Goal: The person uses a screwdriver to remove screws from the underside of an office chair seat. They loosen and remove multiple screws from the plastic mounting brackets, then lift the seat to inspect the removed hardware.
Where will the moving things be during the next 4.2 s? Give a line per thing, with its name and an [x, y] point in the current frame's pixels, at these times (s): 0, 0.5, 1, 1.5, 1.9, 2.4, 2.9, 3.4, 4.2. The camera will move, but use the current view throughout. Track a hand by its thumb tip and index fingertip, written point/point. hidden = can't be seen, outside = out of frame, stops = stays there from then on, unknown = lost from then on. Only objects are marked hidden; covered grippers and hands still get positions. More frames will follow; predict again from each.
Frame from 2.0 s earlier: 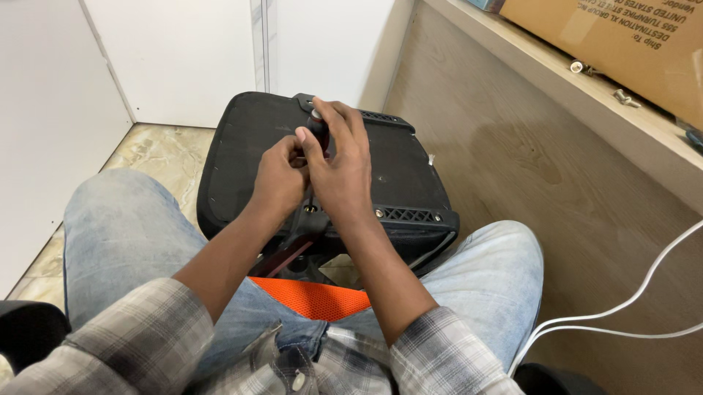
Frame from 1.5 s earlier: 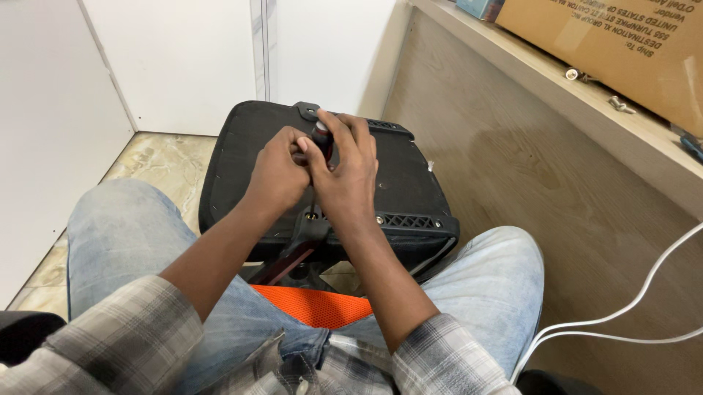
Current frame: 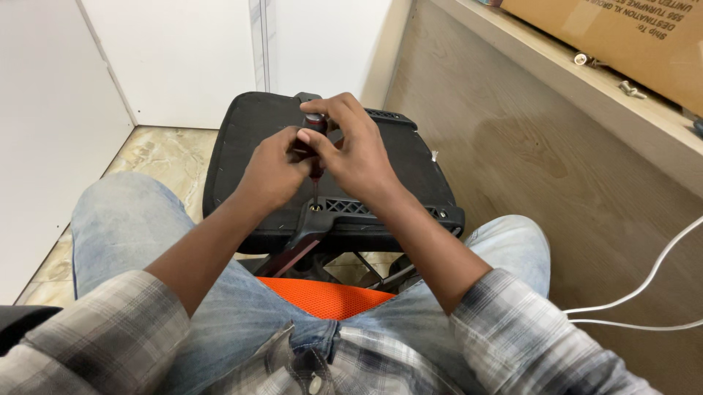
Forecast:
red and black screwdriver: [315, 151] [327, 147] [326, 152] [333, 161] [319, 161] [329, 163] [327, 159] [329, 169] [331, 166]
left hand: [318, 158]/[313, 148] [327, 160]/[321, 145] [337, 164]/[331, 152] [333, 166]/[329, 153] [326, 161]/[313, 147] [319, 179]/[322, 149] [321, 185]/[320, 162] [321, 191]/[323, 172] [325, 187]/[324, 168]
right hand: [302, 135]/[303, 109] [321, 135]/[328, 103] [329, 150]/[331, 116] [330, 146]/[334, 108] [312, 146]/[312, 113] [321, 149]/[328, 118] [317, 149]/[328, 121] [313, 161]/[332, 133] [321, 149]/[328, 123]

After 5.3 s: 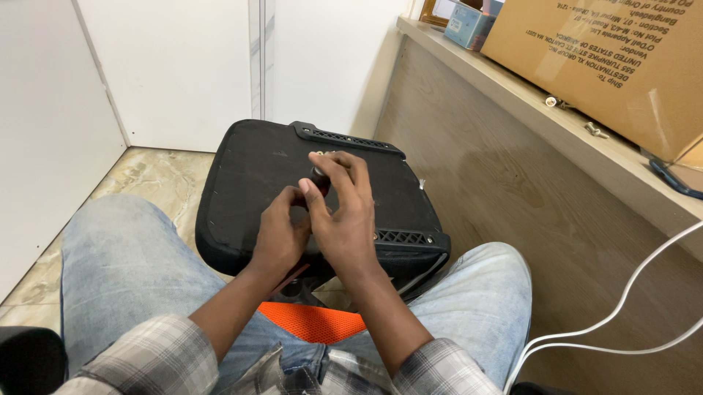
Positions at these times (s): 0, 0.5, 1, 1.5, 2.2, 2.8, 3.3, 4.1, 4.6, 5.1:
right hand: [306, 183]/[312, 155] [305, 184]/[312, 160] [317, 183]/[321, 156] [312, 186]/[319, 162] [318, 185]/[317, 159] [303, 193]/[315, 167] [315, 185]/[319, 162] [312, 186]/[317, 162] [317, 185]/[324, 159] [306, 192]/[323, 165]

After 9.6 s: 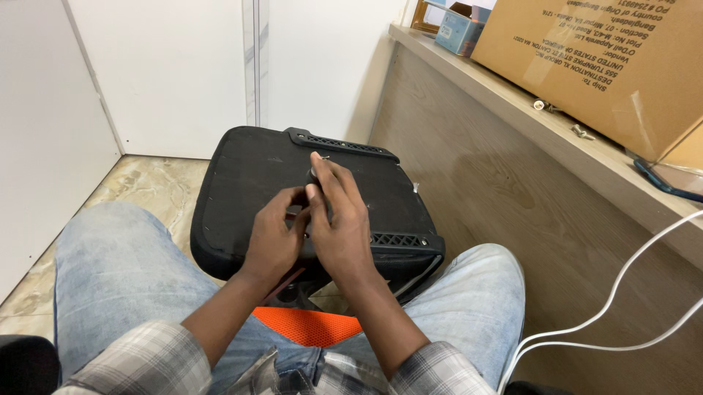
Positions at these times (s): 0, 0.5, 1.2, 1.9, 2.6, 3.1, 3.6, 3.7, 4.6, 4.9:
right hand: [310, 187]/[312, 153] [300, 196]/[307, 167] [301, 196]/[307, 176] [294, 201]/[299, 169] [298, 195]/[306, 162] [288, 205]/[296, 169] [302, 191]/[300, 165] [305, 191]/[303, 161] [294, 201]/[298, 173] [306, 189]/[308, 161]

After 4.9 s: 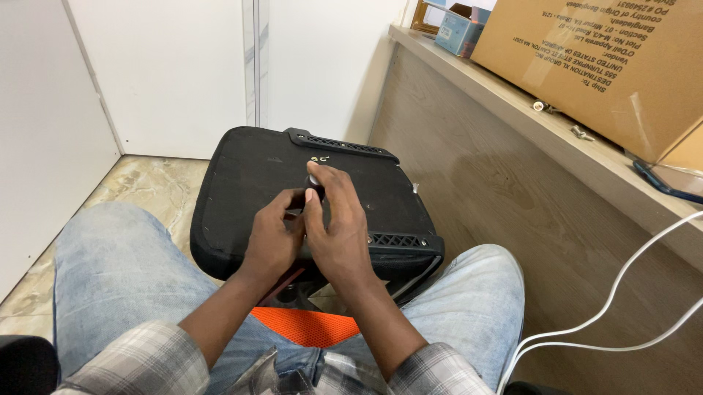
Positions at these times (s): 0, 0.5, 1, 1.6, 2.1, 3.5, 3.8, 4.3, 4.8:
right hand: [307, 189]/[309, 162] [298, 198]/[301, 175] [310, 193]/[310, 166] [300, 198]/[312, 173] [308, 193]/[303, 167] [310, 190]/[312, 167] [307, 194]/[310, 170] [313, 188]/[313, 162] [306, 190]/[313, 163]

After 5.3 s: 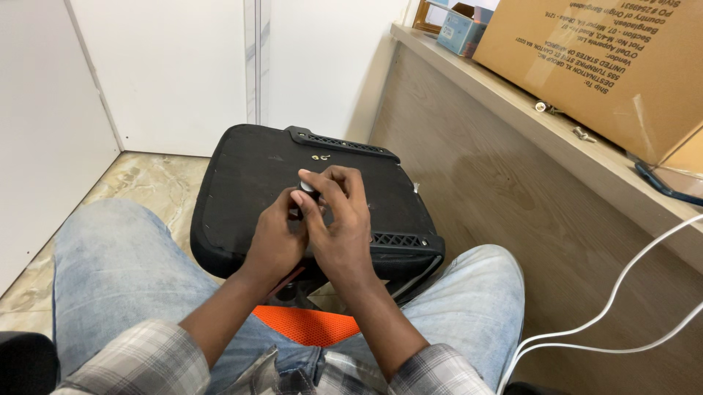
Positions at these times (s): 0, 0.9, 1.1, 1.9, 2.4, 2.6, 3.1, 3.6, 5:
right hand: [297, 198]/[303, 174] [306, 193]/[314, 164] [301, 198]/[311, 180] [309, 192]/[317, 167] [303, 195]/[314, 169] [309, 191]/[317, 165] [303, 196]/[312, 171] stops

